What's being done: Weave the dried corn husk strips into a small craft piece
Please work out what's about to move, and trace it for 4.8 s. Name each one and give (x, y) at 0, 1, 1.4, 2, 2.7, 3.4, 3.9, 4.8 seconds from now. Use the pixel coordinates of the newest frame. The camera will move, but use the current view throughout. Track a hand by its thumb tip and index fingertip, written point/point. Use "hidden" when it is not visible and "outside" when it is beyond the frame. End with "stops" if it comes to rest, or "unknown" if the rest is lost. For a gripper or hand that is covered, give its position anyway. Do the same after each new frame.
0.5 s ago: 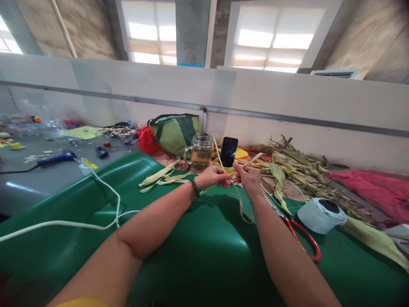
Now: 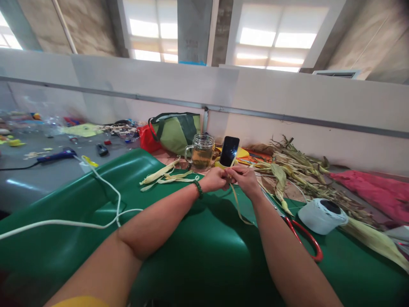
woven corn husk strips: (229, 174) (224, 170) (226, 169) (227, 169) (228, 165) (225, 163) (229, 167) (225, 167)
left hand: (226, 184)/(228, 188) (232, 169)/(228, 174) (231, 170)/(228, 174) (229, 170)/(225, 177) (233, 165)/(232, 164) (229, 171)/(228, 169) (234, 171)/(230, 175) (228, 171)/(226, 173)
right hand: (224, 170)/(225, 174) (227, 171)/(228, 174) (228, 171)/(230, 173) (229, 169)/(232, 172) (229, 168)/(231, 170) (214, 176)/(213, 180) (229, 165)/(233, 174) (226, 170)/(224, 169)

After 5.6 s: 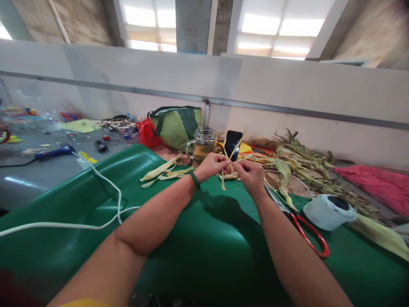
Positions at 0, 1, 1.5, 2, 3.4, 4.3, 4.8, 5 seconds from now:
woven corn husk strips: (230, 162) (224, 165) (225, 165) (228, 162) (232, 168) (237, 178) (237, 175) (232, 171)
left hand: (235, 165)/(230, 171) (223, 170)/(226, 172) (221, 168)/(225, 172) (229, 165)/(230, 168) (229, 180)/(226, 185) (241, 194)/(236, 197) (241, 189)/(235, 191) (237, 184)/(231, 187)

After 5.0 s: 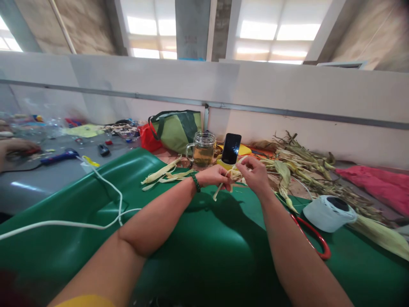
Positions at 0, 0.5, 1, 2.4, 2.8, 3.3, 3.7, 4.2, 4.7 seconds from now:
woven corn husk strips: (231, 173) (227, 167) (228, 169) (231, 168) (237, 175) (235, 173) (237, 173) (234, 165) (235, 166)
left hand: (236, 186)/(230, 188) (230, 176)/(228, 181) (230, 182)/(232, 187) (227, 178)/(229, 183) (236, 191)/(235, 196) (243, 185)/(238, 189) (243, 183)/(239, 185) (241, 173)/(237, 176) (242, 173)/(238, 176)
right hand: (235, 165)/(238, 169) (234, 164)/(233, 162) (231, 168)/(229, 172) (229, 173)/(230, 172) (236, 163)/(239, 168) (235, 165)/(234, 171) (264, 151)/(266, 154) (244, 158)/(244, 163) unknown

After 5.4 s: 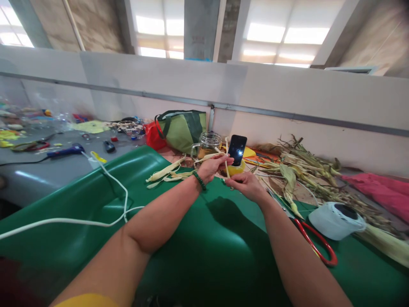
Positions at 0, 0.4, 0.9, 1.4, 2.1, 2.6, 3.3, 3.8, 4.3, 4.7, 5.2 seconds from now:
woven corn husk strips: (225, 159) (224, 155) (237, 165) (234, 160) (237, 165) (235, 162) (237, 165) (239, 162) (238, 164) (236, 166) (233, 165)
left hand: (231, 155)/(230, 157) (230, 155)/(232, 154) (244, 167)/(241, 170) (240, 162)/(236, 171) (242, 166)/(236, 176) (239, 163)/(237, 168) (239, 163)/(239, 169) (240, 158)/(243, 166) (244, 164)/(239, 168) (242, 165)/(235, 172) (237, 164)/(229, 171)
right hand: (225, 181)/(232, 191) (231, 173)/(238, 185) (242, 162)/(244, 171) (250, 158)/(246, 173) (245, 161)/(245, 168) (235, 168)/(237, 174) (236, 169)/(240, 171) (246, 160)/(245, 167) (240, 164)/(240, 168) (233, 170)/(236, 168) (232, 173)/(232, 174)

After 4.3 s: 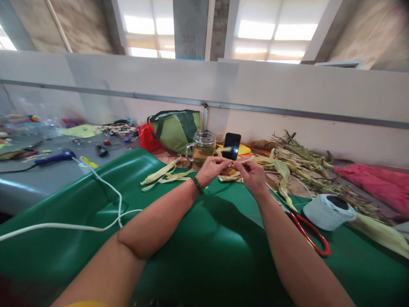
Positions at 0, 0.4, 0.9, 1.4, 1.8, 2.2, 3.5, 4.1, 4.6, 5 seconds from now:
woven corn husk strips: (233, 162) (231, 164) (228, 163) (230, 169) (233, 169) (233, 173) (235, 160) (236, 162) (233, 164) (228, 164)
left hand: (238, 161)/(234, 166) (236, 163)/(230, 170) (232, 162)/(224, 169) (237, 174)/(230, 176) (227, 177)/(226, 179) (223, 176)/(224, 178) (241, 163)/(237, 164) (241, 165)/(234, 167) (239, 166)/(232, 167) (235, 159)/(230, 164)
right hand: (234, 162)/(235, 166) (227, 168)/(230, 166) (227, 171)/(228, 172) (230, 168)/(230, 174) (228, 171)/(235, 178) (229, 176)/(235, 182) (234, 160)/(237, 169) (238, 159)/(240, 171) stops

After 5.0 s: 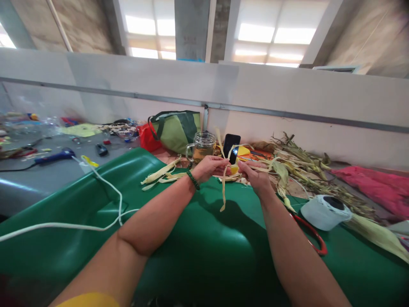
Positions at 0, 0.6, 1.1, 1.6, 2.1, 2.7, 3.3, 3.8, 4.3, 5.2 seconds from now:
woven corn husk strips: (228, 165) (227, 166) (222, 162) (223, 162) (222, 162) (229, 167) (229, 169) (234, 171) (232, 171) (232, 167)
left hand: (235, 160)/(229, 165) (236, 164)/(230, 166) (229, 156)/(225, 161) (232, 160)/(226, 164) (227, 156)/(226, 163) (237, 176)/(232, 176) (235, 173)/(226, 162) (231, 174)/(227, 166) (235, 168)/(232, 166) (233, 164)/(229, 166)
right hand: (238, 162)/(240, 174) (239, 159)/(239, 171) (218, 176)/(223, 187) (222, 175)/(224, 185) (220, 179)/(224, 190) (230, 163)/(230, 170) (227, 170)/(228, 168) (231, 172)/(234, 170) (228, 173)/(229, 174) (227, 173)/(230, 174)

